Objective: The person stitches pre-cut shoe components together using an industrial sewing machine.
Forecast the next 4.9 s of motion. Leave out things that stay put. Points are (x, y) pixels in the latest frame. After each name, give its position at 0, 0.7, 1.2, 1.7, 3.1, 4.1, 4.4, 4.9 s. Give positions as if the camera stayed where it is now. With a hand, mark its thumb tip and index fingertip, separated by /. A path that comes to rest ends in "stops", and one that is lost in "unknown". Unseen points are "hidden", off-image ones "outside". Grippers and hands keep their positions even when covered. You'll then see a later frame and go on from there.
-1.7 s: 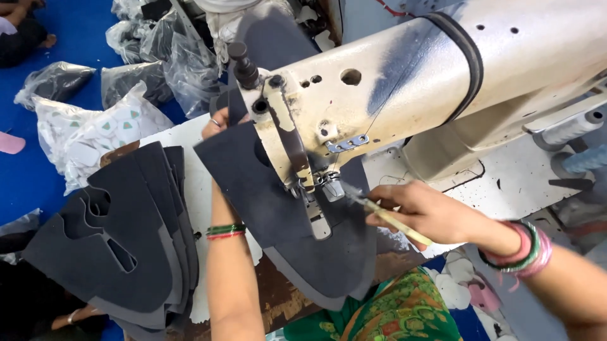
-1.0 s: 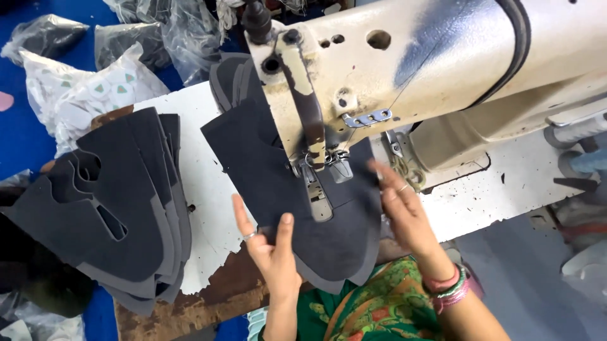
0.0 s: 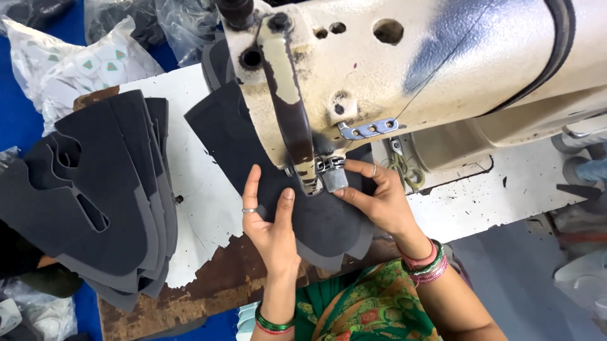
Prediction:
dark grey shoe upper: (302, 180) (300, 166) (316, 185) (311, 187) (326, 189) (307, 194) (308, 197) (307, 188)
left hand: (291, 190)/(259, 167) (279, 168)/(258, 144) (284, 155)/(284, 126) (188, 172)/(161, 155) (313, 194)/(270, 164) (288, 195)/(271, 168) (282, 190)/(275, 171) (277, 173)/(272, 155)
right hand: (339, 193)/(340, 168) (338, 176)/(334, 161) (327, 223)/(336, 190) (348, 212)/(345, 198) (344, 189)/(324, 179) (316, 213)/(316, 199) (325, 238)/(314, 203) (330, 225)/(309, 198)

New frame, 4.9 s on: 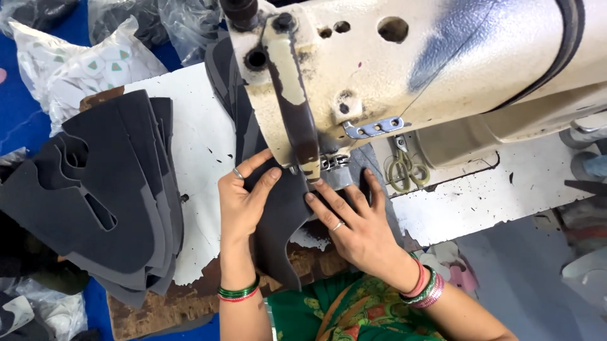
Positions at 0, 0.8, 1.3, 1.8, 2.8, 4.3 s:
dark grey shoe upper: (308, 185) (299, 168) (280, 157) stops
dark grey shoe upper: (90, 199) (90, 199) (90, 199) (64, 211) (402, 256) (310, 194)
left hand: (278, 169)/(273, 152) (262, 140)/(261, 125) (107, 176)/(88, 173) (76, 221)/(38, 239) (354, 262)/(351, 244) (283, 182)/(260, 168)
right hand: (332, 222)/(310, 195) (329, 193)/(316, 180) (406, 223)/(404, 206) (366, 234)/(362, 227) (434, 265)/(475, 237) (349, 193)/(358, 156)

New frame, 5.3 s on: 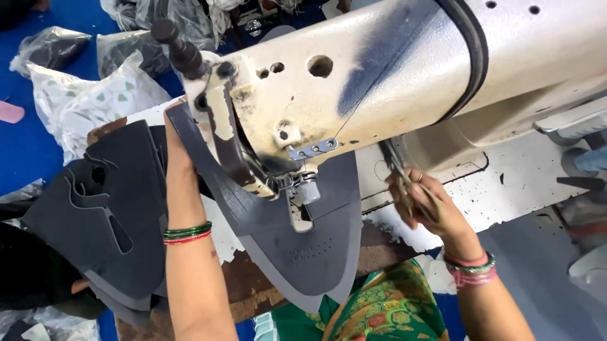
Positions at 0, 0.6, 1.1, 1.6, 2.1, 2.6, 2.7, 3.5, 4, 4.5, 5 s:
scissors with pale yellow handles: (406, 182) (358, 230) (373, 175) (352, 198) stops
dark grey shoe upper: hidden (240, 48) (221, 100) hidden hidden hidden hidden hidden hidden hidden hidden
dark grey shoe upper: (294, 208) (294, 208) (294, 208) (290, 212) (291, 205) (289, 195) (289, 194) (310, 209) (310, 203) (300, 205) (308, 209)
left hand: (181, 102)/(192, 100) (205, 102)/(216, 90) (242, 238)/(219, 210) (284, 229)/(260, 210) (278, 214)/(253, 194) (280, 205)/(258, 183) (279, 203)/(262, 186) (258, 187)/(254, 168) (220, 144)/(206, 125) (312, 215)/(273, 197) (300, 216)/(264, 187)
right hand: (411, 185)/(390, 187) (352, 218)/(341, 206) (388, 179)/(393, 164) (334, 214)/(328, 192) (330, 205)/(326, 181) (326, 197)/(324, 177) (326, 196)/(324, 177) (320, 235)/(320, 216) (323, 267)/(310, 246) (318, 208)/(308, 195) (324, 214)/(307, 202)

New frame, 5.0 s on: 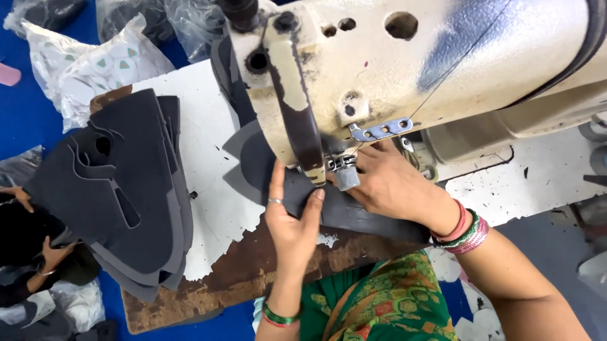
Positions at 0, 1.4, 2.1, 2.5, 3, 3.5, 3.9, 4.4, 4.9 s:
dark grey shoe upper: (327, 185) (315, 198) (313, 182) (303, 177) (306, 167) (296, 147) stops
dark grey shoe upper: (116, 192) (116, 192) (116, 192) (116, 192) (116, 192) (115, 195) (96, 202) (257, 274) (345, 238)
left hand: (320, 192)/(283, 158) (281, 194)/(276, 175) (270, 169)/(266, 154) (257, 161)/(256, 146) (249, 139)/(245, 121) (96, 219)/(76, 239) (90, 219)/(60, 234) (203, 338)/(184, 323) (303, 232)/(292, 221)
right hand: (346, 190)/(329, 176) (333, 234)/(320, 210) (343, 221)/(315, 192) (338, 208)/(315, 189) (344, 199)/(322, 178) (384, 243)/(382, 228) (379, 242)/(375, 226) (348, 296)/(351, 255) (397, 260)/(401, 237)

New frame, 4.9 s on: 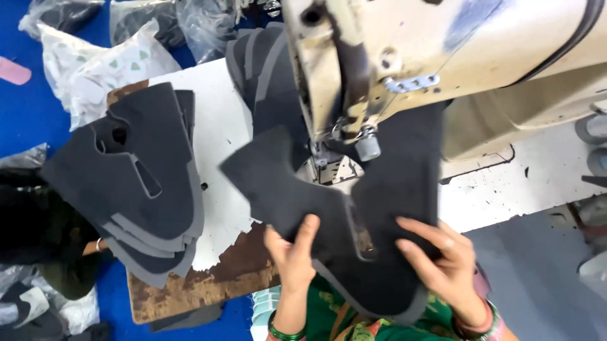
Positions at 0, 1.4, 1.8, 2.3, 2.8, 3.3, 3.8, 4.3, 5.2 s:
scissors with pale yellow handles: (418, 153) (418, 153) (422, 164) (433, 146) (447, 128) (432, 152) (437, 144) stops
dark grey shoe upper: (289, 95) hidden hidden hidden outside hidden hidden hidden hidden
dark grey shoe upper: (356, 213) (346, 173) (353, 161) (353, 161) (353, 161) (353, 161) (335, 180) (337, 175) (339, 161)
left hand: (313, 217)/(303, 207) (292, 171)/(280, 164) (241, 168)/(243, 162) (261, 118)/(262, 115) (267, 83)/(264, 75) (232, 140)/(217, 126) (319, 198)/(294, 175) (318, 194)/(294, 173) (309, 171)/(292, 154)
right hand: (402, 243)/(406, 219) (370, 186)/(375, 154) (418, 176)/(422, 161) (425, 153)/(413, 151) (398, 150)/(406, 168) (421, 166)/(429, 154) (386, 182)/(376, 164) (366, 196)/(362, 177) (362, 175)/(359, 152)

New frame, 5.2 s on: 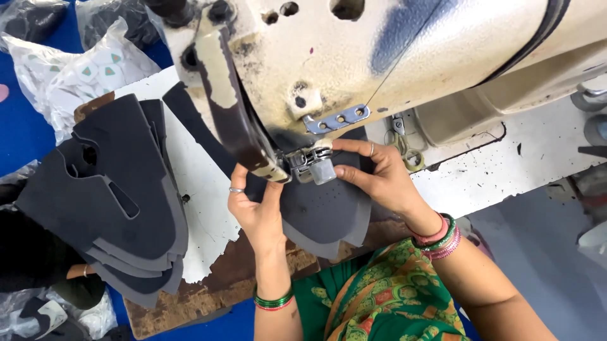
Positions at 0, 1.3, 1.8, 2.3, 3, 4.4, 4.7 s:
dark grey shoe upper: (299, 170) (302, 168) (316, 173) (303, 176) (308, 174) (317, 193) (307, 194)
left hand: (280, 174)/(258, 158) (255, 152)/(250, 138) (256, 130)/(255, 116) (347, 248)/(300, 220) (326, 187)/(278, 167) (290, 190)/(253, 150) (277, 186)/(271, 171)
right hand: (337, 172)/(332, 147) (337, 182)/(334, 155) (334, 211)/(333, 179) (346, 159)/(347, 149) (355, 171)/(317, 164) (315, 196)/(309, 172) (327, 213)/(316, 193)

